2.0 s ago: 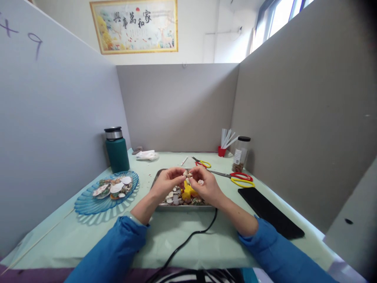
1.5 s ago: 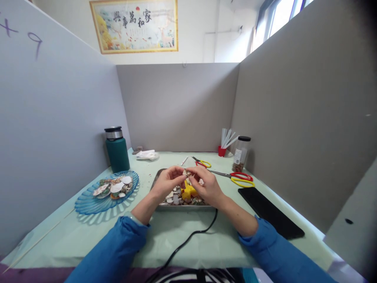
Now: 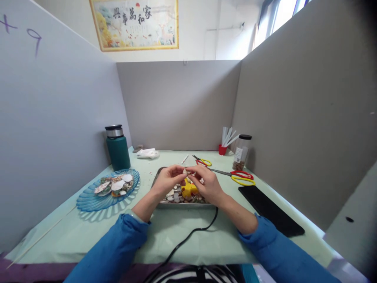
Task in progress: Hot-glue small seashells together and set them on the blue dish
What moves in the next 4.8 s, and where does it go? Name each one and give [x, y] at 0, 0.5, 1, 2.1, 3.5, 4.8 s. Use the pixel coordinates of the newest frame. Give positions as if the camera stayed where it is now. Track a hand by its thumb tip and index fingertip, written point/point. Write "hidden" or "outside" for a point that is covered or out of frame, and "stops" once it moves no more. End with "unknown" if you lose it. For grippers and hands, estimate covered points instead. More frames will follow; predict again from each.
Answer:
right hand: [191, 177]/[186, 171] [190, 177]/[187, 167] [192, 175]/[188, 172] [193, 175]/[187, 169] [191, 174]/[189, 176] [189, 174]/[192, 178]

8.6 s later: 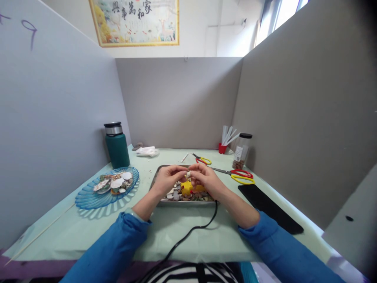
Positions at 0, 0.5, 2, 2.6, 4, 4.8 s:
small glued seashell cluster: [189, 174] [187, 183] [191, 172] stops
left hand: [188, 172]/[189, 171] [183, 166]/[183, 168] [177, 170]/[176, 171] [170, 178]/[173, 176] [182, 174]/[183, 172] [162, 182]/[163, 184]
right hand: [190, 172]/[190, 170] [189, 184]/[187, 184] [190, 171]/[192, 172] stops

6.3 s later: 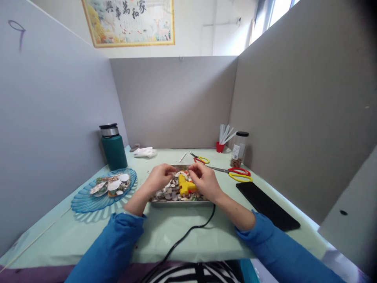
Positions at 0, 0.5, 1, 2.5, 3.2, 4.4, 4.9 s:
left hand: [173, 175]/[177, 172] [176, 190]/[178, 189] [173, 188]/[175, 186] [166, 187]/[168, 186] [183, 173]/[180, 172] [187, 172]/[187, 169] [176, 174]/[178, 173]

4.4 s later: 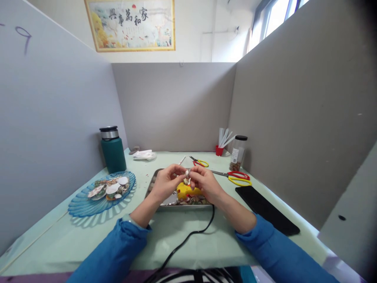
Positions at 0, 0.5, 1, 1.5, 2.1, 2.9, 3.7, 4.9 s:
small pale seashell: [186, 173] [176, 174] hidden hidden hidden hidden hidden hidden
left hand: [187, 175]/[187, 173] [176, 178]/[177, 177] [161, 190]/[166, 192] [163, 188]/[167, 188] [156, 190]/[160, 191] [162, 186]/[164, 189] [183, 176]/[185, 173] [187, 180]/[188, 175]

